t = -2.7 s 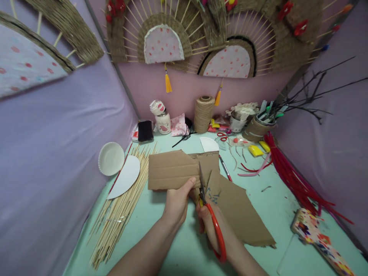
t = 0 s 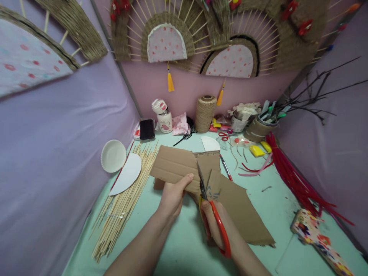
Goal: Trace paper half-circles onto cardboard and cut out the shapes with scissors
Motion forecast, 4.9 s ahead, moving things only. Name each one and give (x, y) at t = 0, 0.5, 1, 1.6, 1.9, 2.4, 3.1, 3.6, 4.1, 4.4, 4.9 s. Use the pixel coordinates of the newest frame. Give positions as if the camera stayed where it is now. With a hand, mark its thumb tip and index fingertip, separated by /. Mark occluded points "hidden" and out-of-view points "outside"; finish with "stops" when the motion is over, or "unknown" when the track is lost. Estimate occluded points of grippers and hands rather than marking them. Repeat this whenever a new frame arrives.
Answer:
small cardboard piece for half-circle: (175, 168) (175, 167) (173, 164) (175, 170) (175, 172) (175, 172) (174, 173) (173, 173) (173, 174) (175, 177) (176, 177)
left hand: (193, 173)/(183, 164) (192, 173)/(183, 164) (190, 168)/(184, 161) (188, 175)/(182, 167) (188, 178)/(182, 169) (188, 179)/(183, 170) (188, 180)/(184, 171) (186, 180)/(183, 170) (180, 175)/(176, 164) (184, 178)/(181, 169) (184, 178)/(180, 166)

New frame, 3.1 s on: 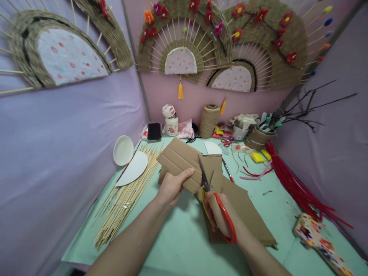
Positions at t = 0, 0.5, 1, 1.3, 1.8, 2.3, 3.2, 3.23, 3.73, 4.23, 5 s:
small cardboard piece for half-circle: (182, 163) (181, 163) (180, 164) (182, 167) (183, 167) (182, 166) (184, 169) (185, 169) (182, 171) stops
left hand: (194, 169)/(190, 164) (193, 169)/(190, 162) (188, 163)/(183, 157) (191, 166)/(188, 161) (191, 166)/(186, 159) (190, 166)/(185, 157) (193, 170)/(188, 160) (193, 170)/(188, 160) (187, 164)/(185, 159) (188, 165)/(187, 162) (188, 166)/(186, 162)
right hand: (206, 190)/(208, 213) (205, 190)/(210, 212) (200, 193)/(204, 206) (204, 192)/(205, 205) (204, 190)/(209, 211) (204, 192)/(209, 211) (204, 191)/(213, 209) (204, 191)/(213, 208) (200, 196)/(206, 208) (203, 195)/(207, 208) (203, 193)/(214, 212)

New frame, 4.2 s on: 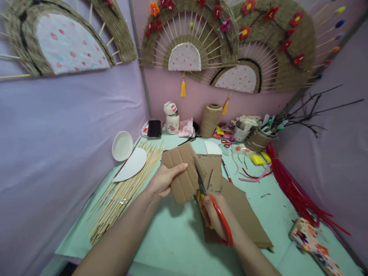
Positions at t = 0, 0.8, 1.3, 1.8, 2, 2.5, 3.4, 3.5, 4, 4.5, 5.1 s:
small cardboard piece for half-circle: (183, 172) (182, 173) (178, 168) (182, 178) (183, 178) (183, 180) (179, 180) (179, 183) (181, 180) (180, 186) (179, 185)
left hand: (188, 164)/(187, 161) (187, 164)/(186, 161) (182, 161)/(179, 153) (190, 172)/(190, 165) (190, 172)/(191, 165) (191, 173)/(192, 166) (187, 169)/(187, 163) (187, 171)/(188, 165) (188, 169)/(185, 163) (189, 173)/(189, 167) (189, 174)/(188, 168)
right hand: (202, 195)/(205, 208) (201, 193)/(212, 213) (207, 199)/(207, 214) (210, 202)/(204, 210) (209, 202)/(206, 211) (204, 200)/(210, 215) (197, 203)/(208, 214) (202, 205)/(205, 214) (209, 205)/(202, 211) unknown

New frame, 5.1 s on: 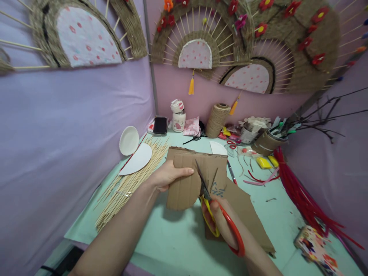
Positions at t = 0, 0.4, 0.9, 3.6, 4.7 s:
small cardboard piece for half-circle: (184, 182) (184, 182) (184, 184) (183, 185) (183, 189)
right hand: (212, 202)/(209, 214) (211, 206)/(207, 213) (205, 202)/(209, 217) (204, 196)/(206, 205) (205, 197)/(215, 211)

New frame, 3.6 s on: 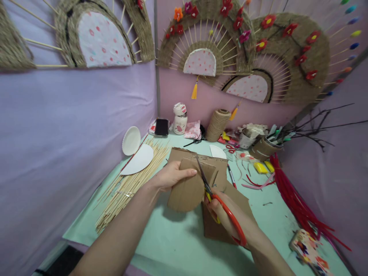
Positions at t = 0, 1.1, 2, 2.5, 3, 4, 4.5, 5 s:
red and yellow handled scissors: (211, 195) (215, 200) (217, 203) (215, 203) (217, 202) (216, 200) (229, 185) (231, 185)
small cardboard piece for half-circle: (187, 186) (187, 190) (190, 196) (188, 198) (186, 199) (187, 200) (192, 184) (201, 180)
left hand: (198, 172)/(197, 171) (199, 174)/(198, 174) (205, 181)/(201, 185) (204, 182)/(203, 187) (202, 182)/(196, 187) (202, 180)/(196, 189) (196, 162)/(193, 169) (195, 159)/(192, 162)
right hand: (208, 198)/(209, 207) (207, 199)/(217, 213) (209, 214)/(206, 206) (211, 214)/(210, 214) (209, 206)/(218, 217) (210, 208)/(218, 215) (230, 181)/(223, 197) unknown

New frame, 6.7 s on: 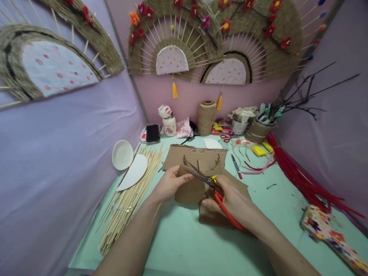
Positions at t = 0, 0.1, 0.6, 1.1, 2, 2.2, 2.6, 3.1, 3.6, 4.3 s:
red and yellow handled scissors: (214, 186) (215, 186) (216, 187) (217, 189) (218, 190) (217, 190) (221, 183) (215, 187) (215, 187) (217, 189)
small cardboard piece for half-circle: (189, 186) (189, 186) (190, 190) (190, 189) (192, 196) (192, 196) (191, 192) (190, 187) (194, 186) (193, 188)
left hand: (194, 176)/(196, 170) (195, 175)/(197, 171) (196, 178)/(198, 172) (196, 179)/(199, 173) (200, 185)/(203, 179) (200, 184)/(203, 179) (197, 178)/(196, 176) (192, 172)/(192, 167) (194, 172)/(193, 167) (195, 173)/(194, 167)
right hand: (205, 199)/(214, 191) (205, 197)/(216, 192) (210, 193)/(221, 197) (211, 195)/(222, 198) (211, 197)/(221, 201) (213, 196)/(223, 203) (214, 191)/(222, 195) (212, 200)/(215, 195) (210, 200)/(215, 194) (213, 196)/(223, 201)

